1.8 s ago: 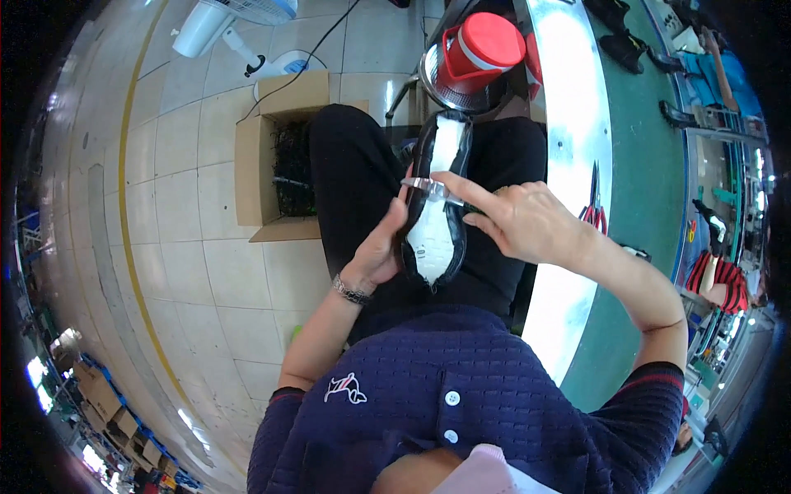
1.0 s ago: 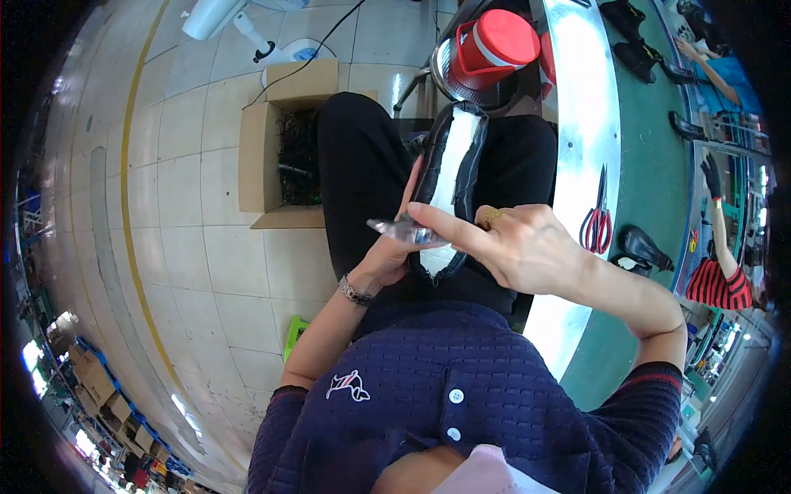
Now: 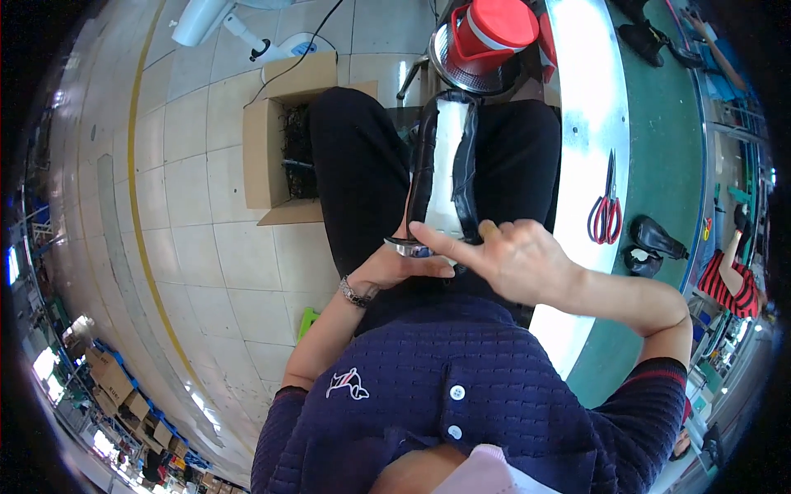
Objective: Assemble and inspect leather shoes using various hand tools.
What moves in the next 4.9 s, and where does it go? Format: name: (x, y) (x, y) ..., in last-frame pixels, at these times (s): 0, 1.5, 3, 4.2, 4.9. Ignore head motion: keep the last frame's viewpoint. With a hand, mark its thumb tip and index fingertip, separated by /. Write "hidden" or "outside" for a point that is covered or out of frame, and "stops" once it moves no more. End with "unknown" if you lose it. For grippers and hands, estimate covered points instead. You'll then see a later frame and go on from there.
black leather ankle boot: (445, 173) (424, 190) (444, 212) (593, 168) (660, 202)
green-handled lasting pliers: (426, 251) (500, 122) (498, 256) (589, 211) (589, 211)
left hand: (444, 272)/(431, 204) (444, 171)/(438, 147) (474, 184)/(463, 180) (373, 107)/(356, 92) (362, 120)/(350, 92)
right hand: (480, 259)/(416, 234) (498, 156)/(485, 102) (477, 255)/(488, 287) (630, 209)/(640, 192) (636, 50)/(649, 52)

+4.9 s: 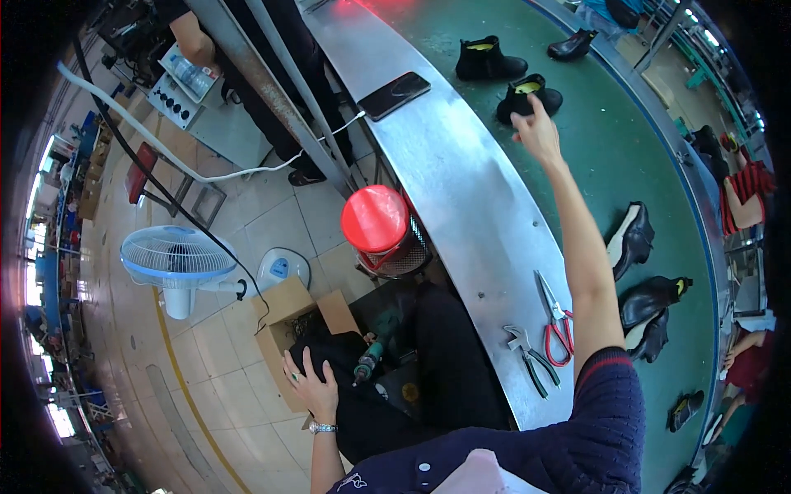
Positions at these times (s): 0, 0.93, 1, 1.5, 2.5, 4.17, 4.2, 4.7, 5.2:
black leather ankle boot: (529, 100) (490, 406) (473, 416) (374, 414) (379, 426) (388, 425) (386, 425) (382, 428) (379, 429)
green-handled lasting pliers: (529, 354) (529, 354) (529, 354) (525, 347) (394, 421) (360, 394) (355, 395) (428, 352) (499, 329)
left hand: (323, 366)/(304, 350) (465, 450)/(462, 374) (462, 452)/(451, 377) (401, 459)/(352, 407) (352, 409)/(337, 384) (347, 398)/(344, 390) (346, 399)/(343, 391) (342, 400)/(333, 384) (334, 403)/(337, 388)
right hand: (512, 118)/(527, 100) (545, 364)/(543, 362) (506, 378)/(502, 377) (522, 361)/(531, 338) (408, 447)/(392, 401) (390, 407)/(348, 375) (387, 407)/(341, 375) (435, 380)/(428, 336) (559, 323)/(572, 302)

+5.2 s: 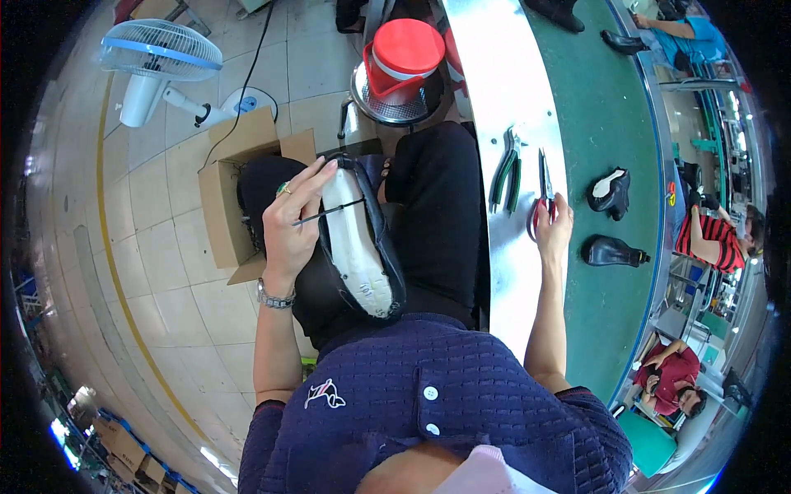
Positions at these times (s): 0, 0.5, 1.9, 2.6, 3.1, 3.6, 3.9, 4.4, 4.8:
black leather ankle boot: (358, 241) (364, 240) (367, 237) (406, 159) (403, 149) (411, 169) (408, 170) stops
green-handled lasting pliers: (507, 168) (507, 168) (507, 168) (507, 146) (489, 177) (464, 182) (461, 176) (458, 151) (482, 136)
red-handled scissors: (545, 200) (501, 231) (528, 221) (539, 227) stops
thin black tie strap: (334, 210) (342, 209) (216, 206) hidden hidden hidden hidden hidden hidden
left hand: (315, 192)/(332, 166) (344, 220)/(341, 185) (221, 208)/(205, 198) (434, 140)/(427, 116) (419, 103)/(401, 107) (418, 198)/(419, 136) (416, 198)/(421, 147) (421, 188)/(424, 145) (420, 182)/(419, 140)
right hand: (539, 206)/(553, 194) (517, 282)/(491, 247) (518, 230)/(524, 227) (494, 159)/(516, 148) (486, 189)/(481, 140) (460, 202)/(466, 149) (465, 205)/(471, 154) (469, 172)/(466, 118) (479, 153)/(487, 107)

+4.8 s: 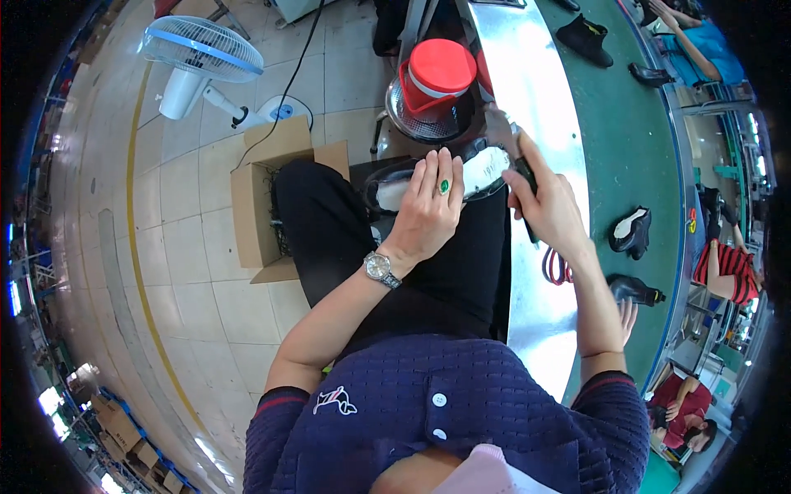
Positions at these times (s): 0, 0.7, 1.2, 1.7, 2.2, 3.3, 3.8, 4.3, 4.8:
black leather ankle boot: (442, 180) (440, 182) (448, 179) (451, 183) (445, 179) (441, 173) (434, 169) (397, 234) (399, 235)
green-handled lasting pliers: (515, 158) (495, 157) (497, 189) (476, 219) (465, 171) (427, 164) (432, 147) (437, 230) (364, 249)
left hand: (454, 198)/(457, 158) (455, 195)/(458, 160) (451, 183)/(447, 149) (431, 201)/(430, 160) (429, 197)/(433, 165) (415, 209)/(402, 159) (415, 205)/(412, 160) (390, 246)/(359, 213) (372, 255)/(358, 268)
right hand: (512, 174)/(522, 131) (499, 184)/(509, 134) (497, 207)/(496, 159) (477, 231)/(473, 193) (491, 194)/(477, 136) (451, 200)/(446, 140) (460, 177)/(450, 122) (459, 251)/(446, 204) (429, 266)/(394, 229)

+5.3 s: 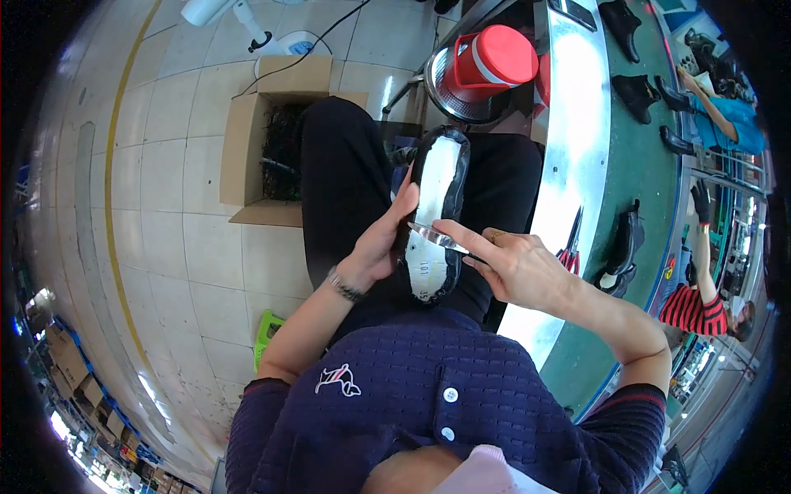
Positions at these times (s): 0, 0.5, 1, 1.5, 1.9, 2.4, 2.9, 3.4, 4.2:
green-handled lasting pliers: (450, 243) (441, 166) (439, 177) (439, 202) (442, 259) (435, 261) (411, 243) (407, 250) (425, 211)
left hand: (411, 191)/(423, 175) (438, 193)/(427, 164) (439, 201)/(427, 164) (431, 230)/(417, 169) (390, 205)/(418, 188) (428, 241)/(405, 182) (416, 259)/(406, 197) (421, 256)/(390, 200) (425, 284)/(410, 204)
right hand: (479, 266)/(443, 222) (475, 190)/(430, 132) (468, 198)/(432, 149) (470, 228)/(436, 176) (491, 263)/(422, 254) (479, 272)/(424, 238) (470, 242)/(407, 213) (460, 254)/(404, 214) (457, 229)/(420, 180)

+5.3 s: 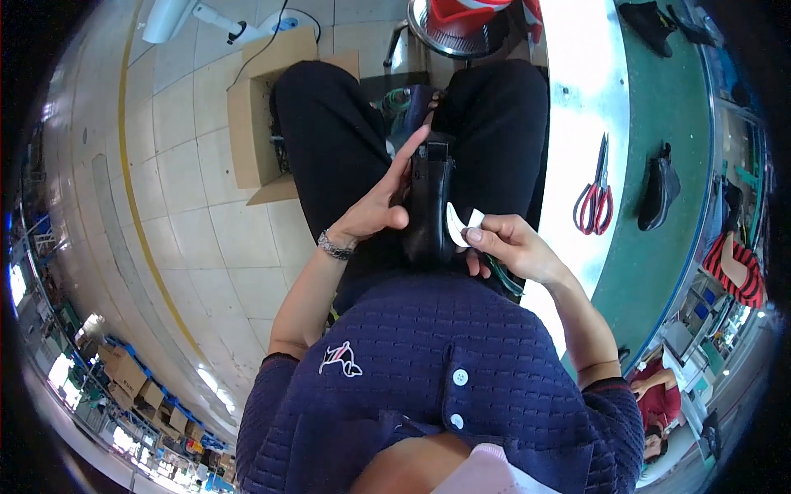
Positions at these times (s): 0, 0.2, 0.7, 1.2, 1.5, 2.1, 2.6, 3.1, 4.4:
black leather ankle boot: (429, 204) (431, 199) (431, 192) (435, 176) (420, 177) (521, 136) (666, 139) stops
black leather ankle boot: (649, 26) (649, 26) (649, 26) (649, 26) (649, 26) (649, 26) (649, 26) (657, 42) (410, 147)
green-handled lasting pliers: (476, 241) (477, 238) (475, 231) (494, 210) (566, 161) (574, 180) (574, 180) (574, 180) (570, 163)
left hand: (418, 240)/(421, 129) (447, 187)/(439, 147) (446, 162)/(442, 157) (459, 156)/(446, 133) (438, 150)/(436, 115) (396, 57)/(435, 55) (282, 99)/(252, 91) (292, 97)/(264, 88) (410, 232)/(381, 127)
right hand: (470, 232)/(461, 252) (470, 227)/(462, 252) (458, 230)/(494, 257) (485, 200)/(498, 234) (564, 183)/(575, 166) (574, 204)/(594, 161) (652, 119)/(667, 121) (627, 12)/(646, 22) (561, 164)/(579, 145)

